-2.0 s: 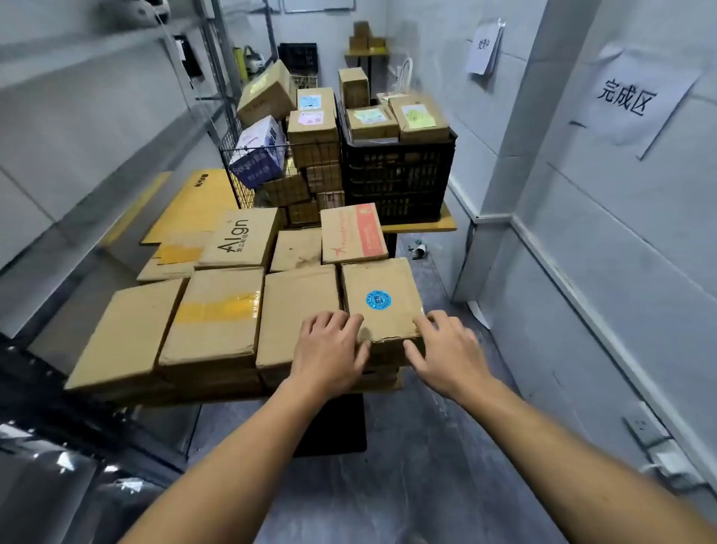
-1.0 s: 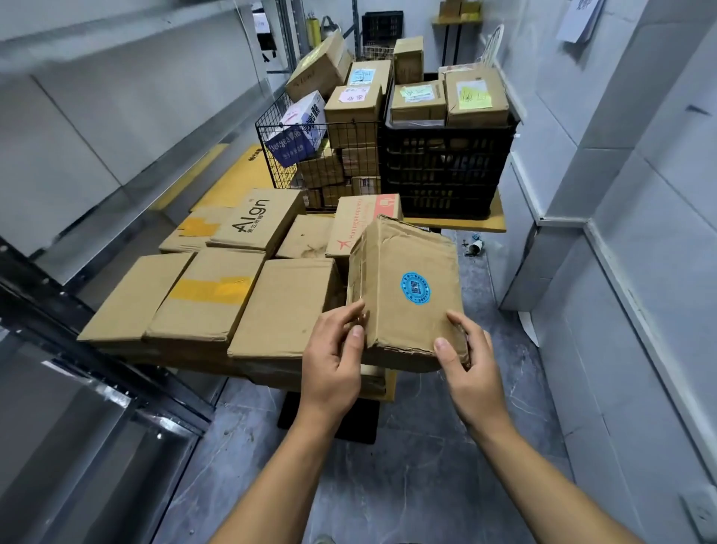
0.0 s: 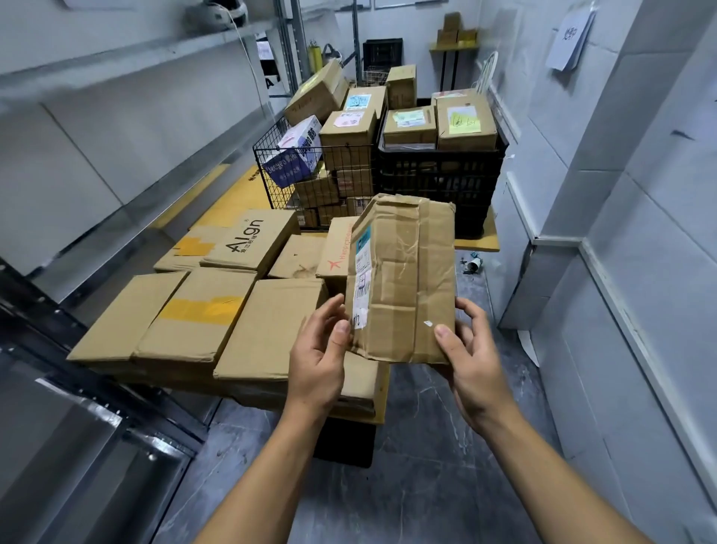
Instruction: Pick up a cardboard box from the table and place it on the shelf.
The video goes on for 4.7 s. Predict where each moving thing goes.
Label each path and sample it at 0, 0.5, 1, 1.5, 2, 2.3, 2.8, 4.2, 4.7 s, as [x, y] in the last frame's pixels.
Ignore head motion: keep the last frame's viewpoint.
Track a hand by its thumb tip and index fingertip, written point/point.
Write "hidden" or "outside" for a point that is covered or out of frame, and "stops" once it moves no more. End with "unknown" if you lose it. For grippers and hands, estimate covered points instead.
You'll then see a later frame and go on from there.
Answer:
cardboard box with blue round sticker and blue-topped label: [401, 278] [383, 288] [337, 289] [289, 287] [212, 304] [76, 332] outside hidden hidden
left hand: [347, 323]/[343, 294] [362, 335]/[329, 294] [328, 341]/[288, 301] [290, 341]/[246, 305] [212, 369]/[166, 325] [82, 410]/[20, 359] outside unknown
right hand: [430, 327]/[445, 299] [438, 329]/[440, 298] [382, 350]/[396, 293] [327, 348]/[350, 281] [263, 356]/[285, 289] [167, 376]/[188, 304] outside unknown

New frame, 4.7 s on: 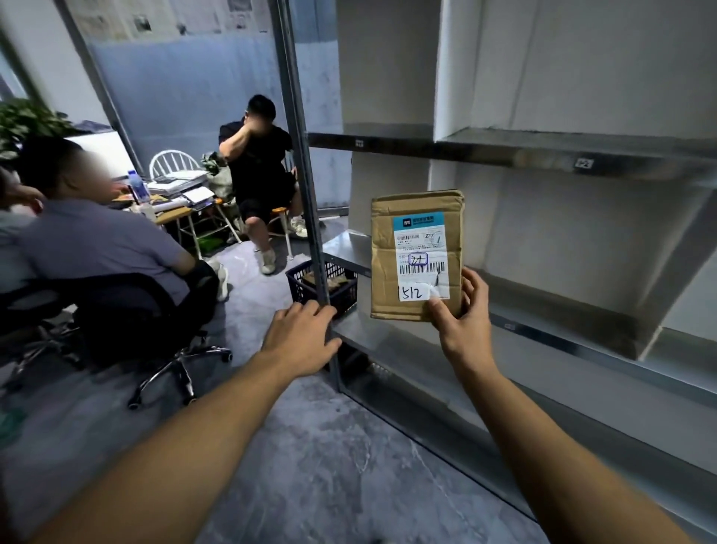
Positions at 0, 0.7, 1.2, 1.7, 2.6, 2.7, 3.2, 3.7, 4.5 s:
cardboard box with blue round sticker and blue-topped label: [417, 256] [367, 204] [356, 204] [357, 208] [351, 211] [351, 212] [348, 214] [348, 214] hidden
left hand: [341, 335]/[334, 305] [327, 250]/[325, 234] [326, 234]/[331, 223] [326, 240]/[333, 231] [319, 245]/[325, 236] [319, 246]/[324, 236] [321, 246]/[326, 236] [327, 254]/[337, 242] [514, 396]/[546, 383]
right hand: [428, 294]/[458, 265] [375, 228]/[393, 214] [361, 228]/[379, 221] [358, 236]/[378, 226] [355, 238]/[370, 228] [355, 239]/[371, 229] [359, 245]/[373, 239] [353, 264]/[369, 256] [551, 459]/[594, 476]

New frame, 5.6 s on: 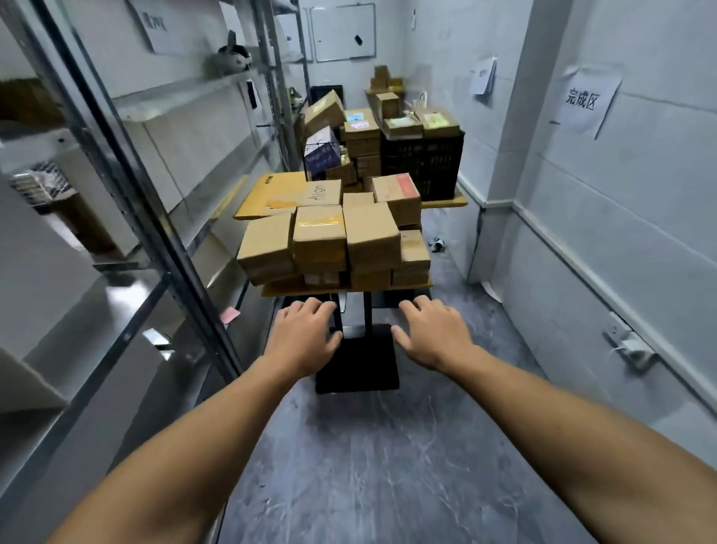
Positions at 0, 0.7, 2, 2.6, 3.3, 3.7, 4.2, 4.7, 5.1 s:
plain cardboard box with white shipping label: [372, 233] [372, 233] [387, 214] [376, 206] [392, 204] [387, 205] [356, 206] [289, 235] [185, 338]
left hand: [342, 329]/[335, 301] [373, 237]/[363, 224] [369, 217]/[365, 207] [381, 211]/[366, 201] [384, 208]/[374, 202] [389, 209]/[370, 200] [368, 218]/[344, 204] [312, 259]/[279, 240] [229, 390]/[161, 379]
right hand: [392, 326]/[403, 307] [393, 232]/[395, 225] [412, 215]/[414, 206] [409, 201]/[403, 200] [421, 207]/[421, 191] [428, 207]/[421, 193] [397, 205]/[395, 186] [337, 243]/[335, 211] [257, 348]/[251, 303]

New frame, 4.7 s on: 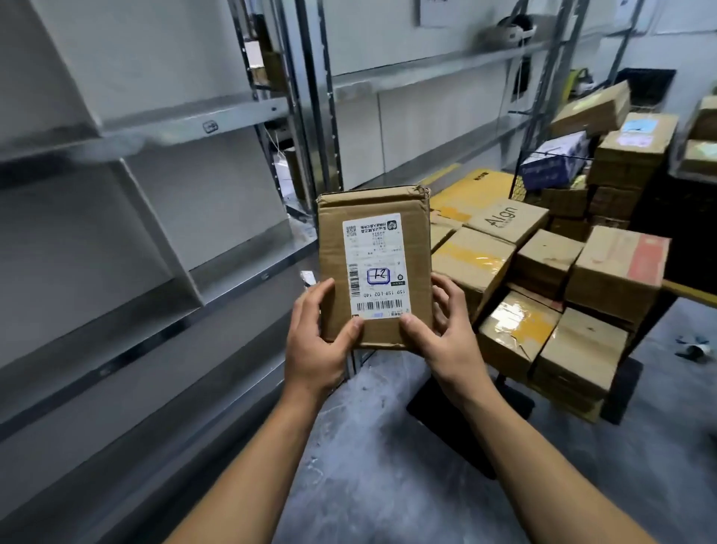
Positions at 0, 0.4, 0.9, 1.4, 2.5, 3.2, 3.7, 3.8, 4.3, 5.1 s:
plain cardboard box with white shipping label: [375, 269] [156, 356] outside outside hidden hidden hidden hidden outside outside
left hand: [359, 320]/[332, 279] [144, 425]/[98, 378] outside outside unknown
right hand: [397, 317]/[424, 273] [195, 401]/[240, 341] outside outside unknown

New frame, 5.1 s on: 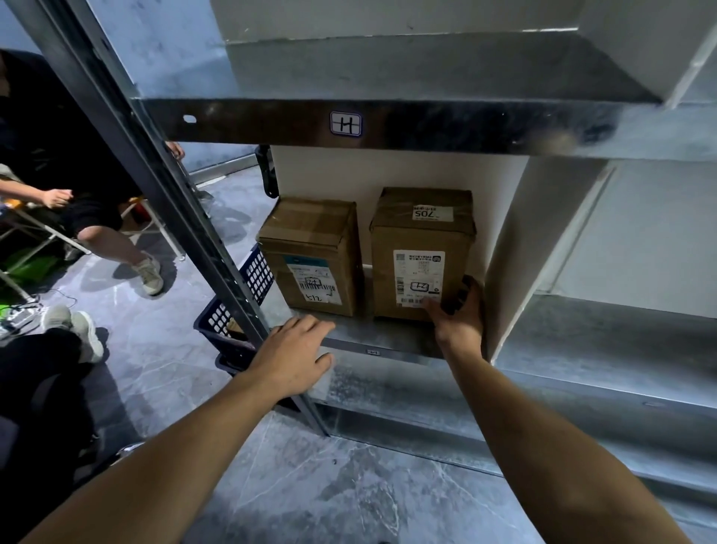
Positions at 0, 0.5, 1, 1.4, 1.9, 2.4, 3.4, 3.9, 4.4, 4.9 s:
plain cardboard box with white shipping label: [421, 256] [417, 259] [407, 272] [407, 272] hidden hidden hidden hidden hidden hidden
left hand: [334, 348]/[334, 315] [329, 359]/[330, 324] [352, 396]/[359, 357] [481, 494]/[490, 443] outside unknown
right hand: [422, 299]/[456, 276] [429, 311]/[461, 291] [424, 414]/[443, 388] outside outside unknown

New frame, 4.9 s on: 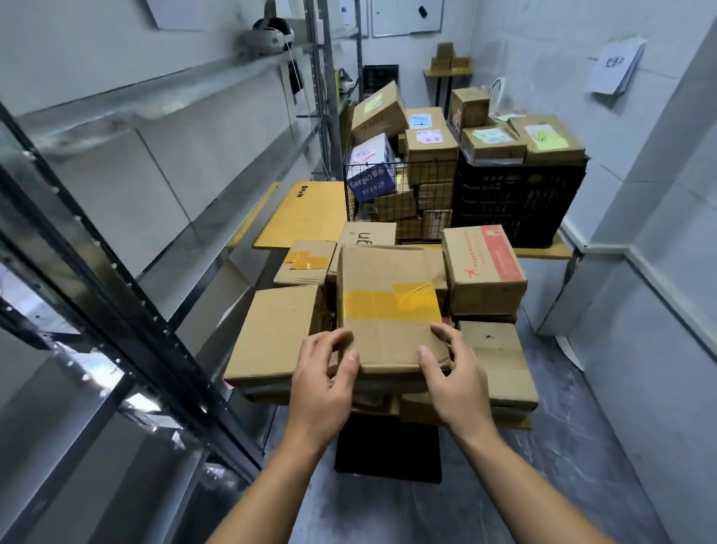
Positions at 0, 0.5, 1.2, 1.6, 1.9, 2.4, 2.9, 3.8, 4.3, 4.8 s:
cardboard box with yellow tape band: [390, 308] [421, 299] [436, 290] [416, 298] [405, 308] [410, 304] [424, 294] [276, 332] outside hidden
left hand: [351, 349]/[352, 330] [399, 351]/[367, 324] [403, 351]/[400, 322] [437, 371]/[379, 320] [413, 379]/[376, 339] [416, 378]/[386, 342] [425, 370]/[400, 325] [197, 515]/[149, 464] unknown
right hand: [421, 348]/[428, 325] [492, 353]/[486, 322] [493, 346]/[502, 315] [494, 353]/[496, 320] [496, 349]/[489, 320] [481, 373]/[501, 317] [476, 360]/[519, 309] [340, 403]/[364, 334] unknown

